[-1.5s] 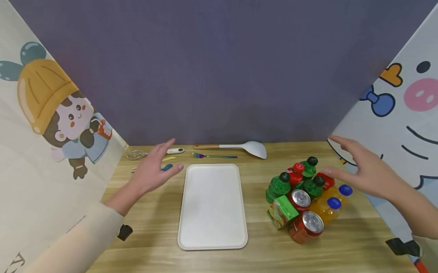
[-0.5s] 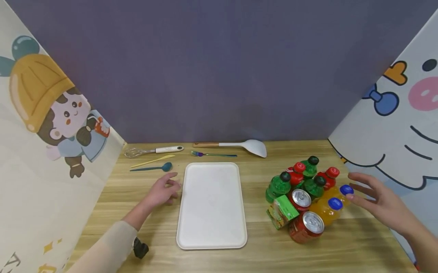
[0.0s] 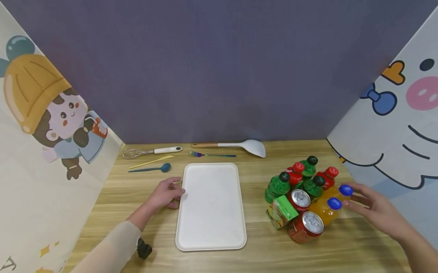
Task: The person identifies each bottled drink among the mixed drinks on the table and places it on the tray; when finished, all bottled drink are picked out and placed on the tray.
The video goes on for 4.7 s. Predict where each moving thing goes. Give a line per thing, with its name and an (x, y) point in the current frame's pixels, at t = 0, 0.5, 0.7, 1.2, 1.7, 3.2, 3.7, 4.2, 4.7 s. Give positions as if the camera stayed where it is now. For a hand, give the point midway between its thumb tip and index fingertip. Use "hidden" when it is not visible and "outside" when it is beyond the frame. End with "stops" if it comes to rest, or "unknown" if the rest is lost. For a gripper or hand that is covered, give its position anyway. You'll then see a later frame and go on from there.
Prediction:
orange drink bottle with blue cap: (335, 195) (335, 195) (335, 195) (335, 194) (336, 195) (356, 165) (320, 148) (269, 144) (229, 148)
right hand: (348, 195) (346, 196) (345, 196) (345, 197) (344, 196) (377, 153) (335, 136) (277, 131) (230, 136)

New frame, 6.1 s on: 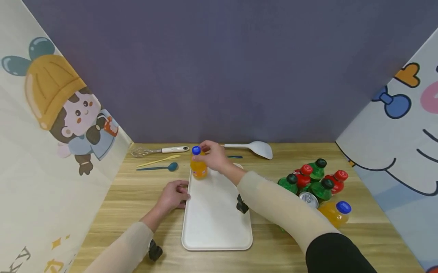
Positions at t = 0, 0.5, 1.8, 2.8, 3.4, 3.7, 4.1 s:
right hand: (196, 154) (194, 152) (202, 144) (298, 140) (341, 158) (347, 168) (343, 175)

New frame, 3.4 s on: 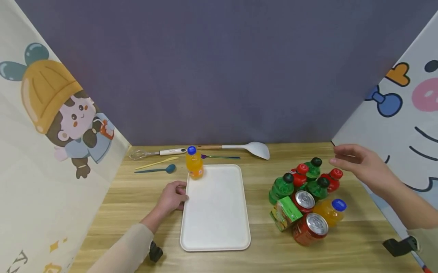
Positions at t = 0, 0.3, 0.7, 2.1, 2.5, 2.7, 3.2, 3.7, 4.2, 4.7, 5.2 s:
red bottle with red cap: (332, 180) (332, 180) (332, 180) (331, 180) (333, 180) (335, 177) (340, 170) (344, 158) (329, 142) (287, 134) (245, 142)
right hand: (337, 156) (342, 165) (339, 172) (335, 179) (336, 177) (340, 173) (348, 162) (357, 146) (340, 129) (295, 122) (247, 133)

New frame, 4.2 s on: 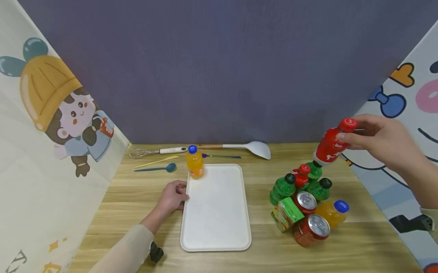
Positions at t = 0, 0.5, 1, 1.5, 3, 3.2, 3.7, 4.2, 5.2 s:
red bottle with red cap: (333, 143) (290, 134) (248, 142) (224, 157) (211, 161) stops
right hand: (344, 130) (298, 122) (249, 132) (224, 150) (210, 154) (210, 154) (210, 154) (212, 155) (273, 132)

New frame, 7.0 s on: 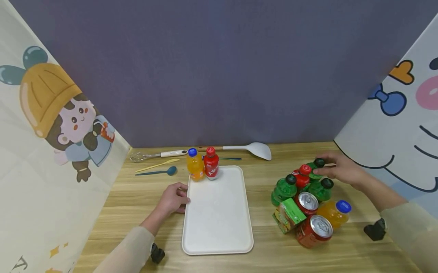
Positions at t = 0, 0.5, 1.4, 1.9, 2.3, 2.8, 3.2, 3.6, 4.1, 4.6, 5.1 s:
green bottle with black cap: (315, 169) (315, 168) (316, 165) (317, 155) (312, 144) (282, 137) (259, 142) (244, 150) (233, 159) (228, 164) (228, 164)
right hand: (318, 165) (317, 167) (321, 159) (326, 145) (321, 131) (290, 123) (263, 129) (245, 140) (233, 150) (228, 155) (227, 155)

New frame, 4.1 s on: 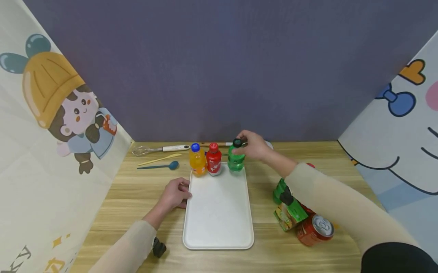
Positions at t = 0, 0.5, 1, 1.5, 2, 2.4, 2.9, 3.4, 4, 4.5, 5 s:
right hand: (236, 147) (231, 152) (230, 152) (230, 151) (231, 151) (243, 140) (289, 139) (325, 162) (332, 182) (330, 184) (328, 186)

